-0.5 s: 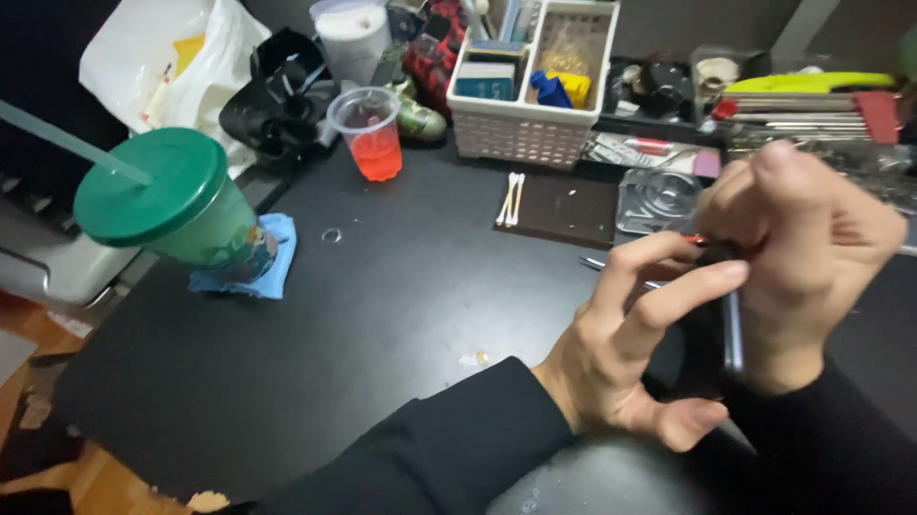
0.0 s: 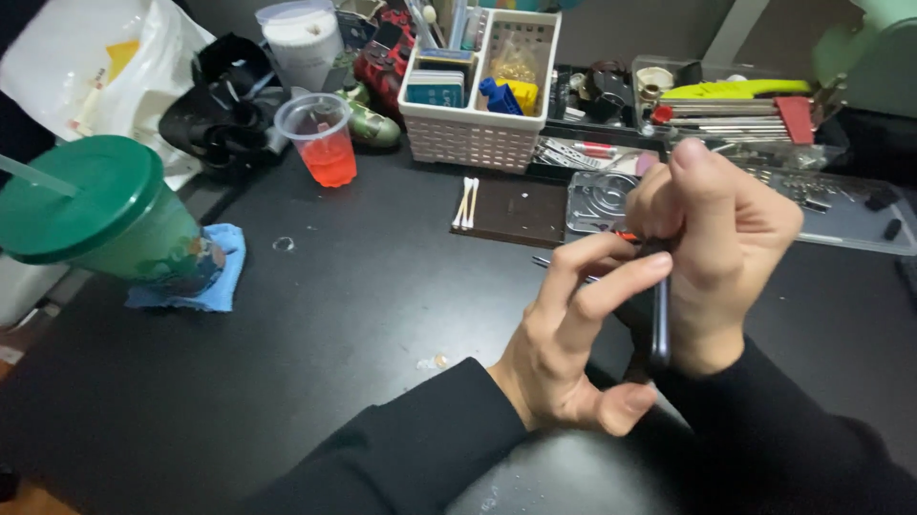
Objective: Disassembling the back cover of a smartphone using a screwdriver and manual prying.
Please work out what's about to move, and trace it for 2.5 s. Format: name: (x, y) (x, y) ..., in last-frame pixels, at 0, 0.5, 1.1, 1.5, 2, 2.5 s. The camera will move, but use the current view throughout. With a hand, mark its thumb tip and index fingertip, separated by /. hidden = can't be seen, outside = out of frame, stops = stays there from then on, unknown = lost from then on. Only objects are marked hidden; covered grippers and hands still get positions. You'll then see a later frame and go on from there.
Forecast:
dark smartphone: (648, 315) (645, 323) (648, 346) (634, 302) (650, 315) (650, 322)
left hand: (654, 392)/(652, 266) (659, 399)/(651, 268) (664, 437)/(615, 279) (673, 354)/(615, 214) (683, 374)/(631, 261) (678, 389)/(626, 260)
right hand: (689, 150)/(670, 239) (672, 149)/(665, 242) (677, 154)/(672, 267) (698, 116)/(648, 208) (754, 136)/(700, 229) (751, 144)/(689, 230)

